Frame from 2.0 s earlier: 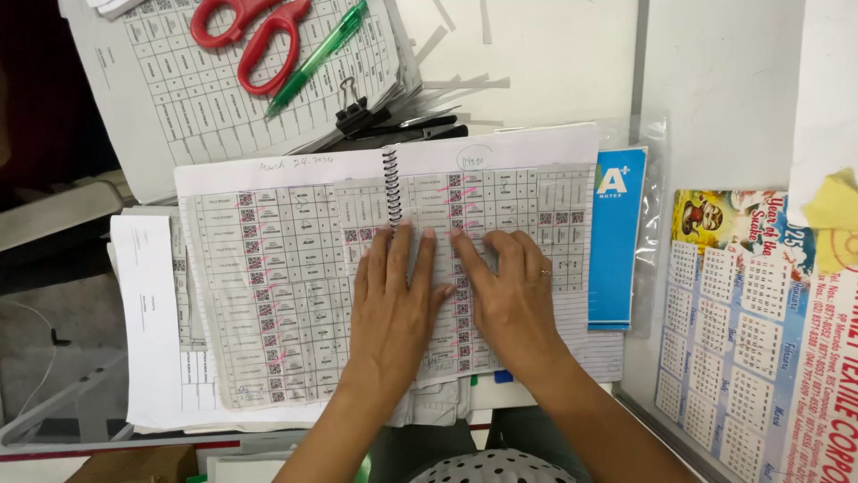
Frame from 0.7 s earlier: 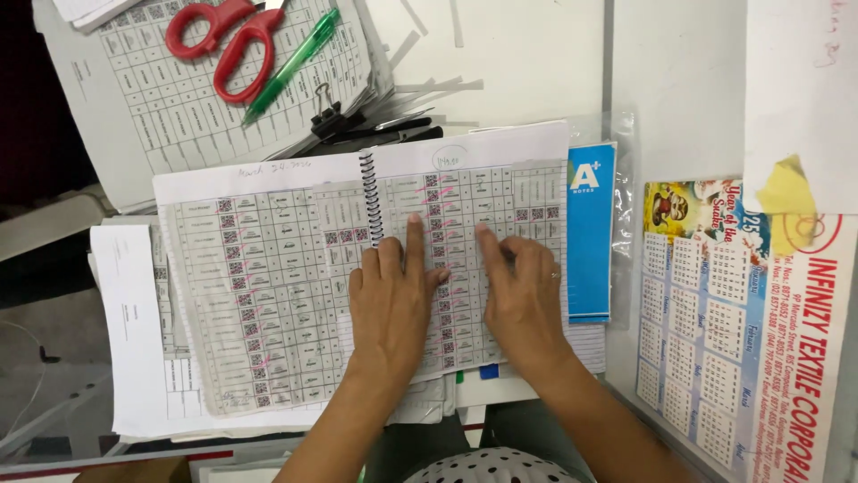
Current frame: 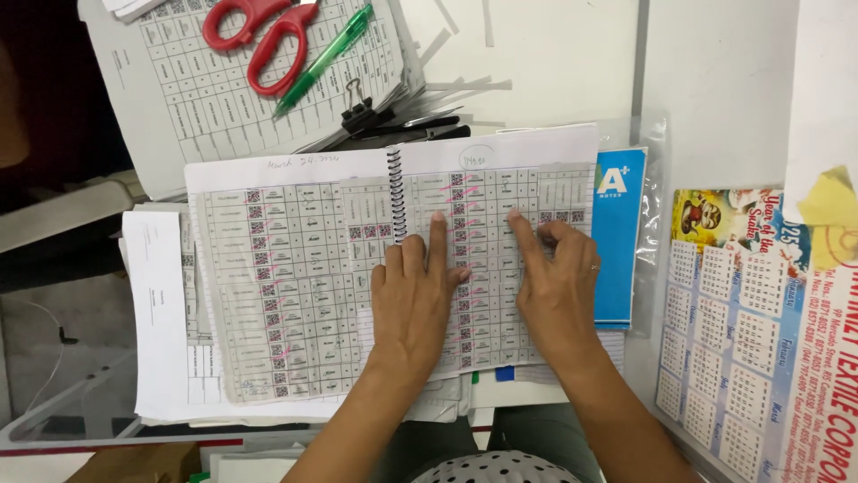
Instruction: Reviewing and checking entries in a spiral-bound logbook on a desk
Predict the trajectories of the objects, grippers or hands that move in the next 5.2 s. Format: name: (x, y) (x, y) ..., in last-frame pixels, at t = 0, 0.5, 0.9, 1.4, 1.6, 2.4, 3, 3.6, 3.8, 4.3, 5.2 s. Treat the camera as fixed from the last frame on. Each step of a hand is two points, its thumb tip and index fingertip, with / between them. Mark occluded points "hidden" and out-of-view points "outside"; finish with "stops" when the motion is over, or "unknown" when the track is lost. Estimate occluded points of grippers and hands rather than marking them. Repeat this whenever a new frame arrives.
left hand: (467, 267)/(437, 219) (468, 268)/(437, 221) (469, 267)/(438, 220) (470, 268)/(439, 220) (470, 269)/(440, 221) (471, 278)/(442, 232) (469, 276)/(442, 231) (473, 293)/(446, 248) stops

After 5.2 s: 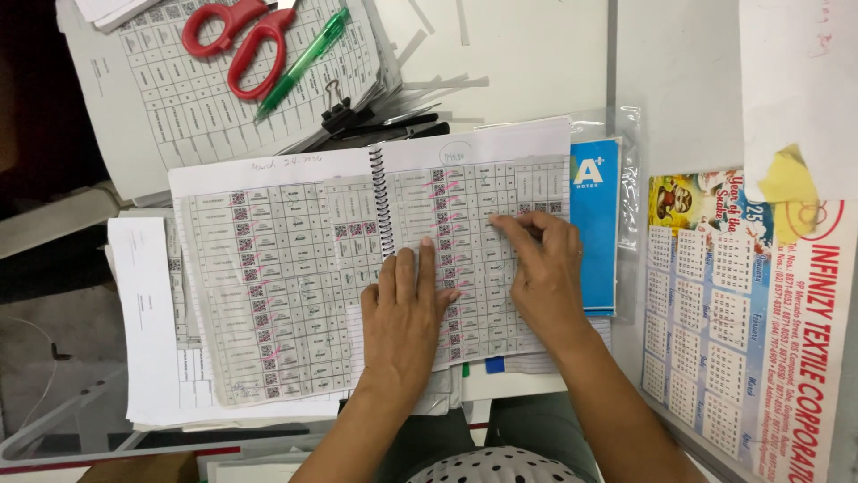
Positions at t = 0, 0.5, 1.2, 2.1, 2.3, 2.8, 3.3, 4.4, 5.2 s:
left hand: (457, 289)/(427, 244) (459, 288)/(427, 243) (464, 322)/(433, 272) (459, 315)/(430, 273) (461, 317)/(429, 275) (460, 329)/(428, 288) (460, 333)/(430, 289) (464, 319)/(434, 277) (462, 317)/(432, 277)
right hand: (530, 246)/(492, 220) (529, 248)/(493, 220) (531, 253)/(496, 216) (527, 246)/(493, 222) (528, 246)/(491, 221) (534, 255)/(495, 213) (530, 246)/(492, 210) (529, 239)/(491, 214) (522, 285)/(499, 263)

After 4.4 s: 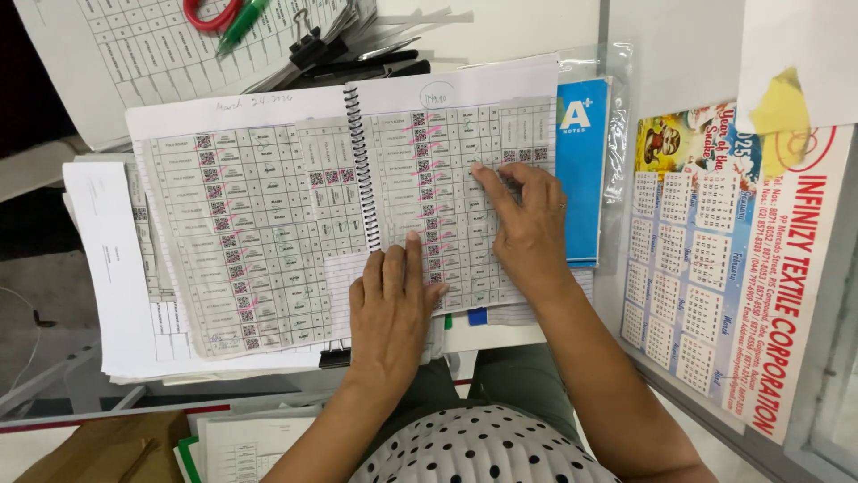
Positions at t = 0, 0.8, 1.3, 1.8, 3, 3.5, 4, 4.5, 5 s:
left hand: (446, 282)/(414, 238) (444, 280)/(412, 238) (445, 291)/(411, 246) (444, 288)/(411, 245) (443, 288)/(411, 246) (447, 305)/(409, 264) (441, 300)/(405, 258) (438, 311)/(409, 270) (441, 307)/(410, 262)
right hand: (513, 199)/(473, 171) (506, 246)/(481, 223) (504, 240)/(479, 219) (507, 242)/(478, 220) (511, 254)/(481, 232) (511, 254)/(482, 230) (520, 259)/(479, 232) (518, 255)/(480, 230) (514, 248)/(482, 227)

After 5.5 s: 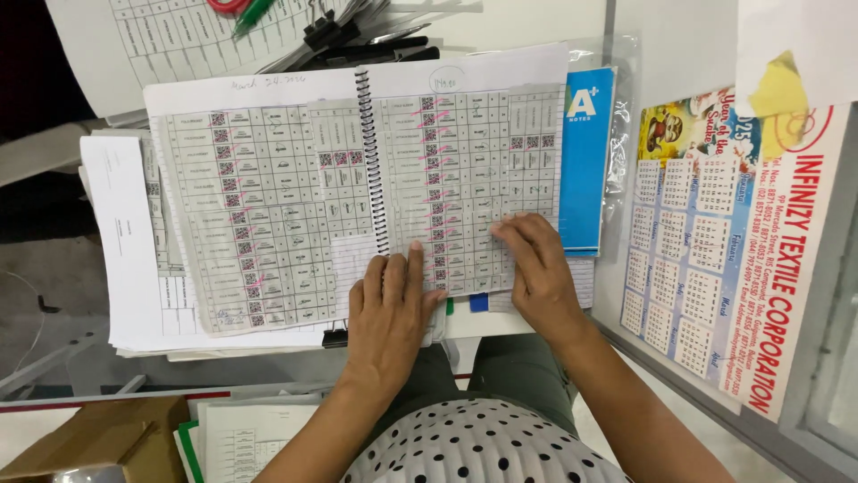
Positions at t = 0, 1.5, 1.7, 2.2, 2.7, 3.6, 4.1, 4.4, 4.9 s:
spiral-bound logbook: (375, 192) (375, 192) (375, 192) (375, 192) (375, 192) (381, 181) (364, 185) (361, 182) (374, 182)
left hand: (445, 288)/(417, 249) (441, 313)/(417, 270) (442, 319)/(420, 278) (439, 325)/(423, 282) (437, 328)/(426, 285) (435, 332)/(429, 291) (433, 336)/(423, 295) (436, 338)/(424, 296) (440, 339)/(429, 296)
right hand: (518, 246)/(491, 226) (528, 260)/(492, 234) (526, 258)/(492, 233) (527, 256)/(492, 230) (528, 251)/(494, 227) (548, 252)/(565, 223) (550, 254)/(560, 238) stops

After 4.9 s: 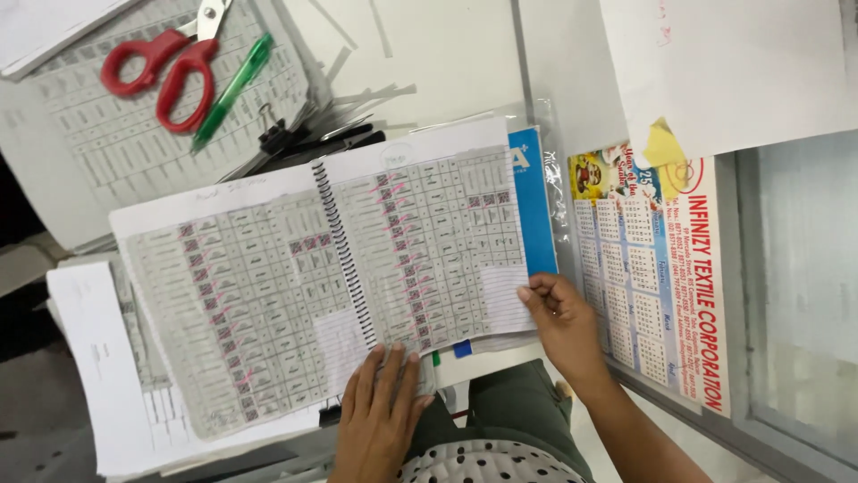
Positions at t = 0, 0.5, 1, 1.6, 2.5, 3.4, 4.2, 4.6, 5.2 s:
spiral-bound logbook: (346, 275) (343, 270) (341, 269) (338, 292) (342, 322) (342, 308) (342, 307) (350, 303) (361, 285)
left hand: (431, 395)/(414, 357) (430, 394)/(413, 356) (430, 395)/(413, 357) (302, 370)/(299, 348) (209, 395)/(187, 358) (201, 431)/(166, 400) (208, 437)/(173, 406) (216, 432)/(182, 401) (213, 425)/(175, 393)
right hand: (523, 293)/(526, 285) (518, 291)/(519, 281) (519, 291)/(521, 280) (319, 442)/(297, 436) (277, 424)/(245, 419) (268, 371)/(232, 362) (283, 413)/(243, 403) (290, 445)/(257, 438) (440, 371)/(410, 364)

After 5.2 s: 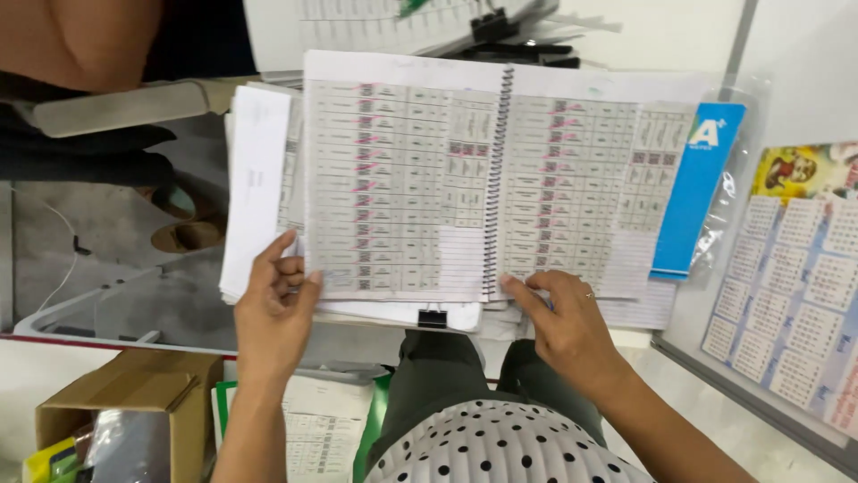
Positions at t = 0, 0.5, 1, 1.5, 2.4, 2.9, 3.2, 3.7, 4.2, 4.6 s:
spiral-bound logbook: (496, 182) (492, 182) (492, 180) (491, 175) (482, 191) stops
left hand: (308, 278)/(283, 235) (313, 275)/(311, 252) (322, 286)/(313, 253) (322, 278)/(313, 248) (317, 287)/(309, 256) (314, 289)/(306, 257) (315, 288)/(307, 256) (315, 290)/(307, 258) stops
right hand: (537, 298)/(510, 282) (541, 305)/(519, 289) (547, 312)/(509, 289) (528, 310)/(522, 281) (480, 241)/(477, 201) (465, 203)/(474, 162) (461, 223)/(467, 184) (458, 248)/(446, 205) (481, 269)/(454, 217) (478, 272)/(442, 221)

